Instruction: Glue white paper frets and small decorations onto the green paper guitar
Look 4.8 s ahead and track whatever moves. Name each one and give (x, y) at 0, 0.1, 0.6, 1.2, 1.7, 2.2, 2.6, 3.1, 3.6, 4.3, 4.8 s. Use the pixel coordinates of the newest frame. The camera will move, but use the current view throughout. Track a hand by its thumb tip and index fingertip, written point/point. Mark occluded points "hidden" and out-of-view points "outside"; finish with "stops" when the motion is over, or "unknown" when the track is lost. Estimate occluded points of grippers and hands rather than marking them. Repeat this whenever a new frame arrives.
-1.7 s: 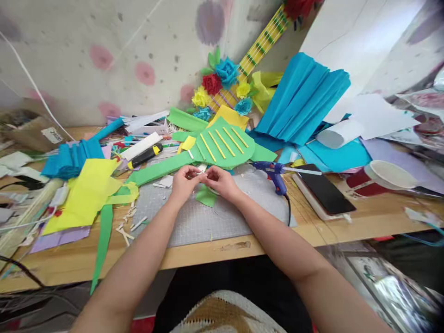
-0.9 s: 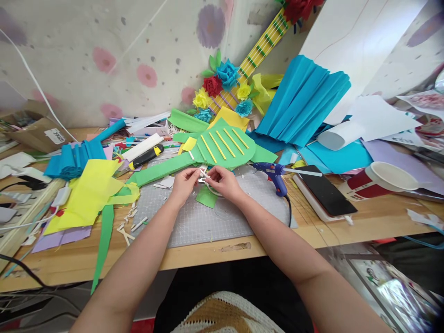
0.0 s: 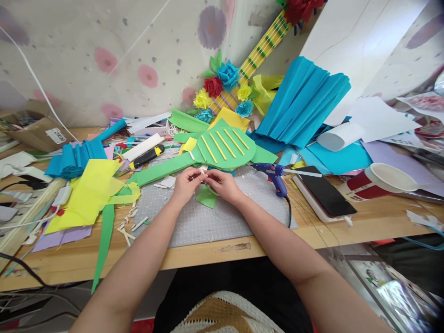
blue hot glue gun: (275, 173) (275, 173) (275, 173) (273, 172) (232, 159) (230, 169) (229, 168) (231, 163) (232, 158) (231, 159) (236, 157)
white paper fret: (203, 173) (202, 173) hidden hidden hidden hidden (191, 170) (194, 171) (209, 176) (215, 175) (199, 172)
left hand: (207, 175)/(206, 175) (205, 174)/(204, 175) (198, 171)/(191, 175) (206, 177)/(200, 178) (195, 174)/(196, 172) (194, 173)/(198, 172) (195, 171)/(190, 163) (199, 178)/(198, 167) (216, 188)/(211, 168) (217, 189)/(214, 169) (203, 182)/(197, 166)
right hand: (203, 179)/(202, 180) (204, 179)/(203, 178) (231, 184)/(238, 188) (264, 176)/(268, 179) (225, 162)/(227, 172) (221, 174)/(225, 178) (219, 172)/(223, 177) (222, 166)/(226, 175) (217, 173)/(223, 165) (216, 173)/(222, 167) (226, 167)/(227, 168)

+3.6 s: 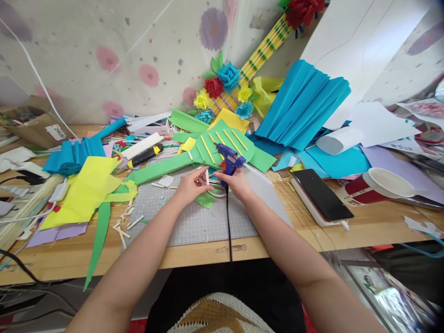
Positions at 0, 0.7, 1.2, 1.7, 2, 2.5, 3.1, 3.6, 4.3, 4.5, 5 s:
blue hot glue gun: (230, 158) (228, 160) (233, 158) (226, 172) (225, 172) (225, 171) (227, 168) (228, 167) (227, 172) (227, 173) (257, 153)
white paper fret: (207, 177) (212, 175) (197, 172) (192, 171) (193, 171) (194, 172) (196, 175) (197, 177) (195, 174) (195, 174) (185, 168)
left hand: (213, 188)/(209, 168) (214, 189)/(212, 169) (200, 182)/(195, 166) (192, 181)/(190, 165) (193, 182)/(191, 166) (194, 182)/(192, 167) (195, 185)/(195, 170) (197, 185)/(196, 171) (195, 184)/(194, 169) (194, 184)/(194, 169) (186, 177)/(182, 163)
right hand: (214, 173)/(221, 166) (213, 173)/(220, 168) (223, 167)/(224, 169) (218, 181)/(225, 182) (218, 181)/(226, 183) (217, 180)/(226, 183) (218, 176)/(229, 182) (219, 174)/(227, 179) (219, 181)/(225, 178) (219, 182)/(223, 178) (245, 156)/(243, 164)

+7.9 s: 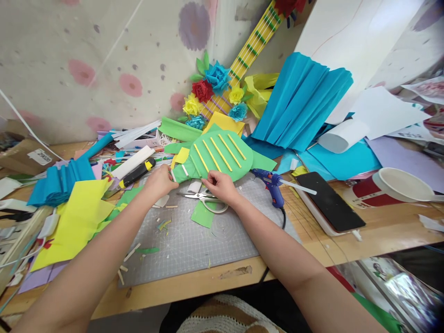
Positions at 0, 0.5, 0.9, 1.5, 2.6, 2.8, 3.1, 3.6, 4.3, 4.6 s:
white paper fret: (173, 176) (174, 175) (173, 176) (173, 175) (174, 176) (174, 176) (174, 176) (174, 176) (173, 181) (173, 185)
left hand: (175, 185)/(173, 172) (176, 183)/(175, 172) (176, 183)/(170, 168) (178, 183)/(172, 169) (179, 183)/(173, 171) (178, 183)/(172, 171) (179, 183)/(172, 170) (179, 182)/(174, 170) (174, 178)/(166, 164) (154, 177)/(153, 179)

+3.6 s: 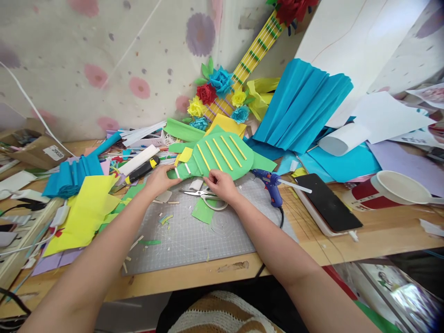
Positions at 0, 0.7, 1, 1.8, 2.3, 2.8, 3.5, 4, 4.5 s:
blue hot glue gun: (270, 181) (270, 181) (270, 181) (270, 181) (273, 184) (275, 178) hidden hidden (281, 146)
green paper guitar: (216, 155) (215, 157) (215, 158) (213, 162) (210, 161) (210, 161) (208, 161) (221, 154) (227, 156)
white paper fret: (177, 173) (177, 176) (176, 179) (174, 178) (165, 180) (165, 180) (167, 173) (181, 166) (193, 168)
white paper fret: hidden hidden hidden hidden (187, 181) (190, 184) (139, 172) (140, 172) (175, 178)
left hand: (181, 179)/(177, 168) (177, 175)/(170, 162) (159, 174)/(157, 176) (146, 195)/(153, 187) (192, 188)/(188, 176) (195, 195)/(191, 179) (149, 173)/(134, 169) (149, 172)/(136, 170) (181, 183)/(173, 173)
right hand: (205, 178)/(214, 183) (206, 178)/(215, 183) (206, 178)/(213, 185) (225, 195)/(234, 200) (264, 193)/(280, 194) (263, 188)/(262, 184) unknown

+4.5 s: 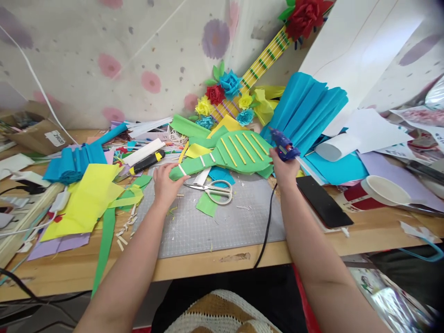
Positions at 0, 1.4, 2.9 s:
blue hot glue gun: (284, 146) (226, 179) (227, 177)
white paper fret: (182, 170) (196, 179) (197, 182)
left hand: (187, 176)/(179, 165) (201, 187)/(197, 172) (203, 190)/(199, 174)
right hand: (271, 149)/(274, 150) (219, 188)/(218, 181) (220, 185)/(217, 180)

